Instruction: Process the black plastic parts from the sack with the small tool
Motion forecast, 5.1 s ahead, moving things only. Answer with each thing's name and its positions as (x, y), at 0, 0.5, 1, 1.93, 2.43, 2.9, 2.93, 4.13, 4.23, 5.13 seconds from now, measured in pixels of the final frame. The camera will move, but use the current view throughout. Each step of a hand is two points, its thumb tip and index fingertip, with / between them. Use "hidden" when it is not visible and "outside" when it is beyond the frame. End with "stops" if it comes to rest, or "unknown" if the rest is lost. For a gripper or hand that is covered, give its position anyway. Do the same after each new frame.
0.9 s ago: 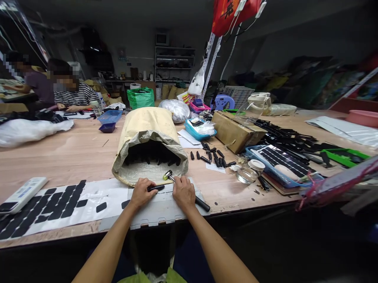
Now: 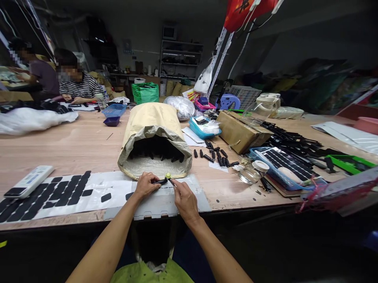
small yellow-faced hammer with black handle: (173, 183) (174, 176) (175, 176) (176, 176) (176, 176) (176, 175) (176, 175) (176, 175) (178, 176) (167, 186)
black plastic part: (160, 182) (160, 182) (158, 182) (164, 240) hidden hidden hidden hidden hidden hidden
left hand: (160, 185)/(160, 182) (159, 185)/(160, 182) (157, 185)/(158, 181) (165, 240)/(160, 248) (172, 249)/(167, 254) (154, 154)/(151, 158) (154, 154)/(151, 157) (160, 186)/(161, 184) stops
right hand: (177, 187)/(171, 179) (178, 181)/(174, 174) (179, 179)/(177, 175) (179, 179)/(178, 176) (179, 179)/(178, 176) (179, 179)/(178, 176) (179, 179)/(178, 177) (180, 179)/(177, 176) (181, 179)/(177, 174) (172, 188)/(167, 182)

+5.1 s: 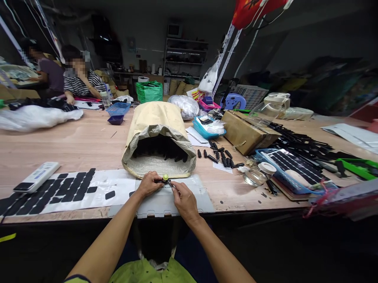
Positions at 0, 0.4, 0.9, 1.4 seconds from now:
small yellow-faced hammer with black handle: (171, 185) (181, 176) stops
black plastic part: (162, 182) (163, 182) (172, 196) hidden
left hand: (163, 183)/(165, 182) (163, 185)/(164, 182) (169, 197)/(171, 199) unknown
right hand: (175, 187)/(170, 181) (185, 180)/(182, 175) stops

